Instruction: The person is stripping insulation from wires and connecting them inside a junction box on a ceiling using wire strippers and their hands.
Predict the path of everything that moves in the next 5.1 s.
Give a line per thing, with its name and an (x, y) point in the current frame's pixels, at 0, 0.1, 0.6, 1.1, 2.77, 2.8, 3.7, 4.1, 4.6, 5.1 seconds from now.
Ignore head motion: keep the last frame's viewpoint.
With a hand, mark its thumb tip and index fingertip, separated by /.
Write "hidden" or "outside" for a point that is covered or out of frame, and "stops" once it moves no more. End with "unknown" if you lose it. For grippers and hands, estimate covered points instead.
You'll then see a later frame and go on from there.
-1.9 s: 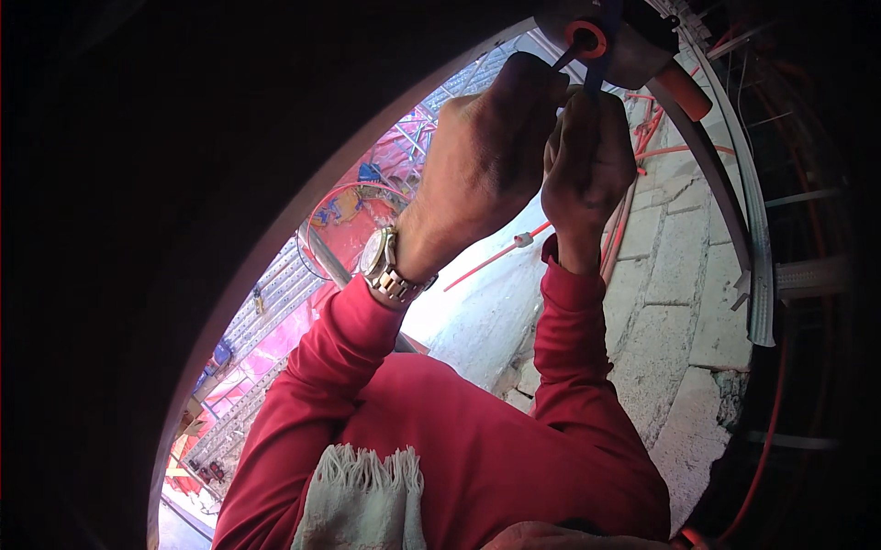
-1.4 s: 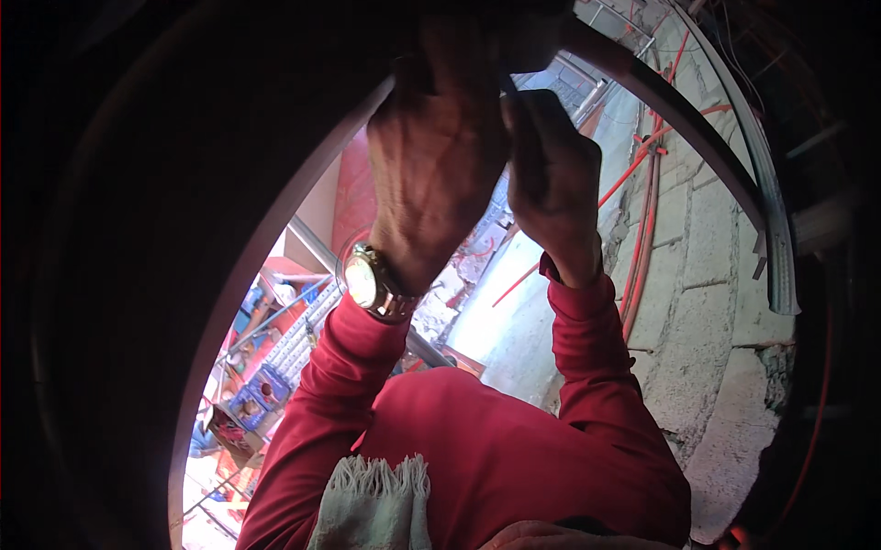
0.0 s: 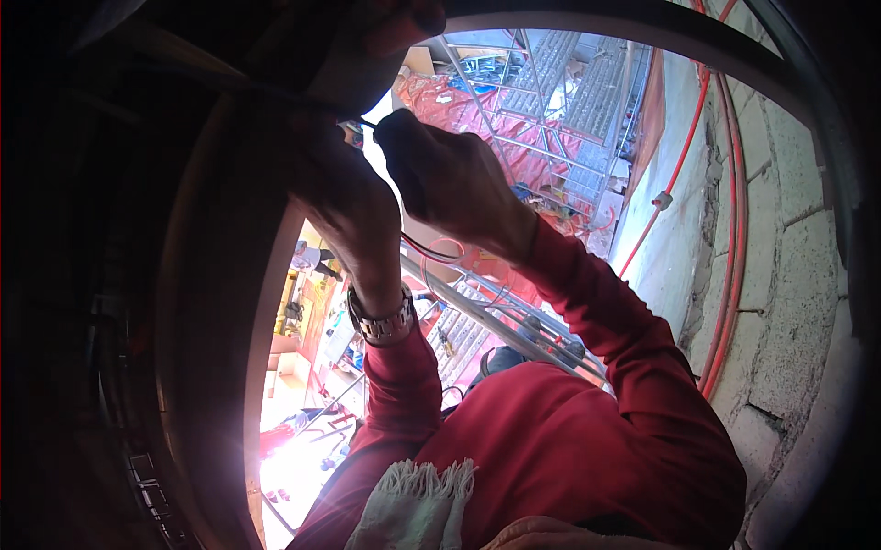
blue hacksaw blade: (330, 110) (333, 114) (331, 111) (323, 112) (334, 113) (347, 120) (382, 119) (373, 114) (369, 121) (367, 120)
left hand: (340, 146)/(323, 114) (345, 145)/(322, 112) (333, 141)/(343, 132) (348, 160)/(337, 142) (359, 167)/(352, 135) (361, 164)/(353, 138) (369, 170)/(349, 132) (380, 163)/(358, 124) (375, 155)/(369, 135) (348, 133)/(339, 115)
right hand: (394, 159)/(387, 139) (393, 170)/(395, 150) (413, 160)/(406, 143) (388, 180)/(388, 142) (423, 164)/(412, 146) (423, 167)/(414, 150) (435, 163)/(423, 147) (424, 164)/(420, 139) (429, 164)/(424, 142) (423, 160)/(414, 144)

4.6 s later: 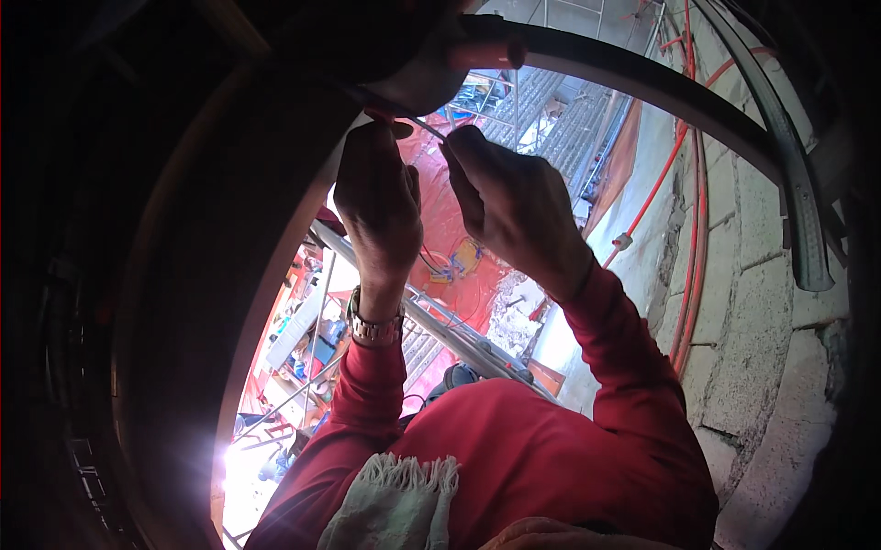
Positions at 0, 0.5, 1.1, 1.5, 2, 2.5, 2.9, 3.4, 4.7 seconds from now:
blue hacksaw blade: (409, 118) (407, 116) (386, 104) (402, 108) (392, 99) (416, 119) (423, 126) (466, 121) (453, 126)
red, black and white wires: (425, 254) (423, 256) (423, 236) (427, 239) (438, 225) (424, 257) (431, 236) (438, 258) (425, 237)
left hand: (403, 153)/(400, 132) (386, 125)/(383, 104) (383, 129)/(376, 112) (382, 132)/(391, 123) (372, 116)/(394, 139) (398, 151)/(385, 123) (372, 125)/(384, 155) (397, 122)/(392, 124) (385, 119)/(382, 122)
right hand: (454, 172)/(458, 150) (450, 167)/(447, 150) (423, 166)/(430, 130) (440, 157)/(440, 142) (442, 155)/(441, 134) (466, 171)/(469, 152) (480, 174)/(489, 164) (531, 186)/(542, 177) (523, 181)/(535, 173)

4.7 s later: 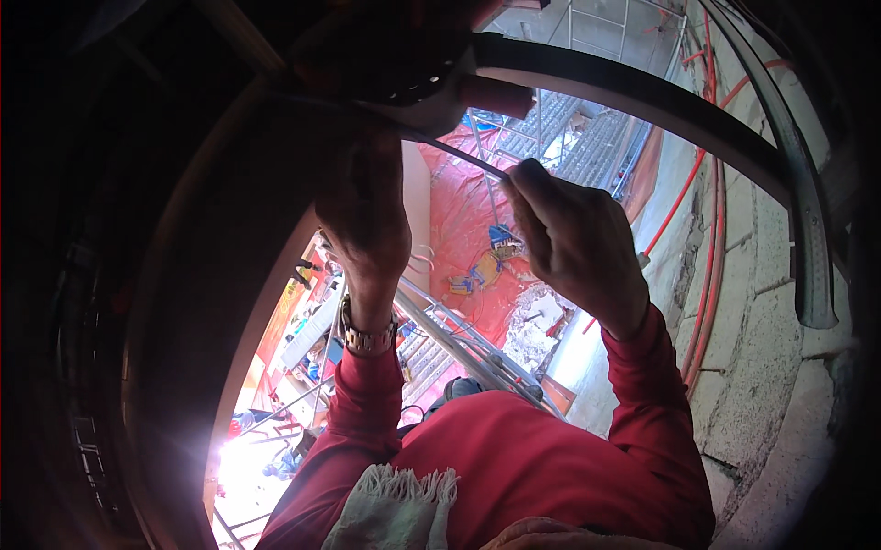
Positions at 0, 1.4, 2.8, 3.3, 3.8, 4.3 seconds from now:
blue hacksaw blade: (447, 148) (453, 157) (453, 172) (408, 132) (387, 133) (412, 158)
red, black and white wires: (417, 256) (433, 247) (444, 222) (444, 227) (436, 222) (443, 226)
left hand: (380, 142)/(379, 144) (390, 138)/(398, 134) (374, 132)/(398, 166) (363, 131)/(393, 167) (362, 135)/(387, 169) (348, 137)/(378, 181)
right hand: (516, 203)/(527, 195) (529, 216)/(539, 220) (496, 219)/(493, 205) (464, 197)/(469, 178) (437, 198)/(439, 167) (469, 214)/(477, 206)

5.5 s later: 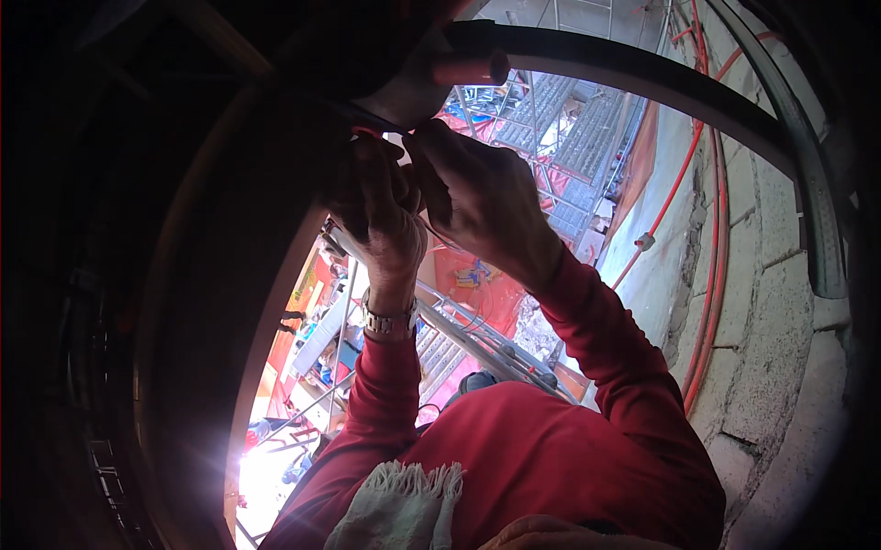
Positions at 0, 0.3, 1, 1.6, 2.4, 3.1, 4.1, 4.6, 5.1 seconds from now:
blue hacksaw blade: (365, 115) (376, 130) (416, 146) (388, 129) (418, 146) (544, 146) (426, 48) (419, 59) (424, 66)
red, black and white wires: (432, 231) (432, 236) (439, 238) (425, 243) (423, 249) (431, 256) (444, 261) (434, 246) (412, 277)
left hand: (363, 141)/(394, 158) (365, 153)/(392, 170) (366, 145)/(382, 184) (372, 149)/(396, 170) (375, 146)/(396, 170) (387, 153)/(401, 163) (424, 139)/(421, 149) (418, 145)/(410, 140) (422, 129)/(411, 118)
right hand: (423, 173)/(421, 148) (431, 186)/(426, 164) (466, 197)/(477, 188) (437, 176)/(440, 161) (458, 180)/(468, 178) (554, 224)/(546, 214) (458, 127)/(447, 93) (466, 139)/(445, 76) (464, 135)/(451, 105)

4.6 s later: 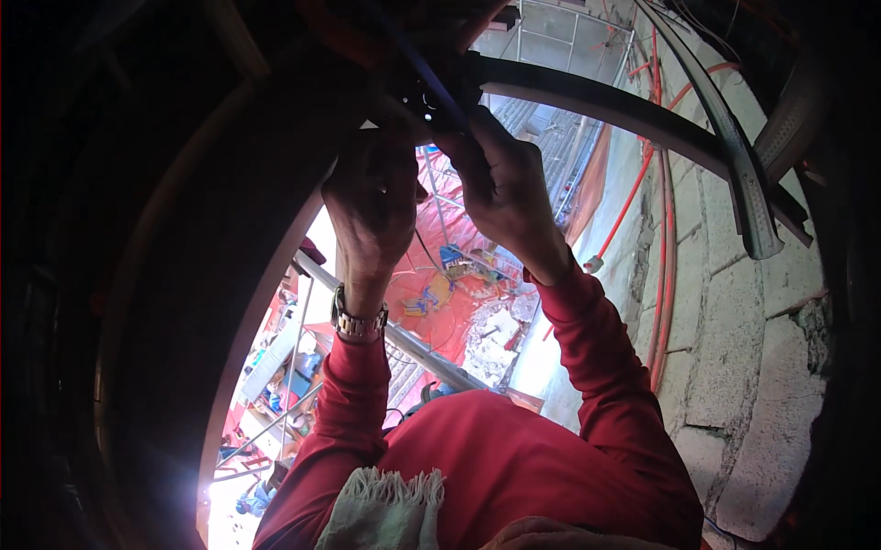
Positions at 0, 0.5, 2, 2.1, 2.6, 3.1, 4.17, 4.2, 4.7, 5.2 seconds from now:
blue hacksaw blade: (427, 76) (429, 82) (421, 86) (421, 81) (424, 95) (421, 94) (438, 97) (438, 97) (446, 93) (451, 78)
red, black and white wires: (420, 241) (404, 264) (440, 261) (444, 228) (416, 237) (418, 242) (420, 216) (422, 216) (424, 206) (431, 249)
left hand: (414, 150)/(406, 145) (424, 134)/(415, 124) (423, 146)/(438, 152) (427, 158)/(436, 136) (426, 148)/(423, 125) (408, 150)/(402, 128) (439, 269)/(451, 253) (436, 265)/(449, 248) (437, 236)/(426, 201) (432, 168)/(424, 140)
right hand: (455, 148)/(448, 93) (455, 144)/(447, 118) (452, 154)/(453, 100) (453, 151)/(460, 91) (452, 147)/(459, 91) (445, 154)/(446, 105) (463, 154)/(454, 129) (463, 153)/(455, 130) (457, 147)/(453, 107) (470, 148)/(447, 106)

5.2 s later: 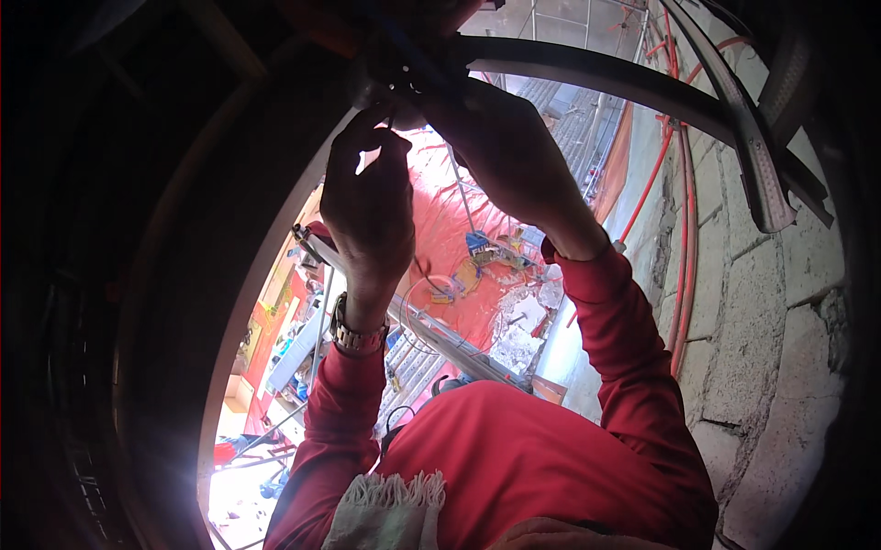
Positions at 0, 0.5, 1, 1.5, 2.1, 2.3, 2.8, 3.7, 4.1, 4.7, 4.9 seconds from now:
blue hacksaw blade: (413, 58) (389, 55) (364, 69) (371, 100) (357, 101) (368, 90) (359, 94) (346, 100) (359, 93) hidden hidden
red, black and white wires: (409, 227) (406, 227) (414, 204) (403, 211) (392, 206) (389, 193) (405, 226) (398, 188) (397, 186) (407, 211) (395, 189)
left hand: (404, 147)/(395, 121) (393, 150)/(388, 116) (395, 143)/(374, 113) (387, 142)/(368, 119) (370, 118)/(364, 105) (363, 120)/(359, 98) (371, 122)/(387, 103) (371, 114)/(379, 116) (371, 121)/(375, 110) (379, 126)/(380, 113) (377, 125)/(372, 110)
right hand: (442, 124)/(411, 85) (416, 103)/(421, 84) (386, 90)/(391, 54) (403, 125)/(399, 92) (382, 106)/(366, 89) (390, 98)/(373, 80) (413, 65)/(394, 58) (399, 107)/(380, 79) (392, 117)/(373, 93) (395, 118)/(373, 75) (414, 102)/(406, 88)

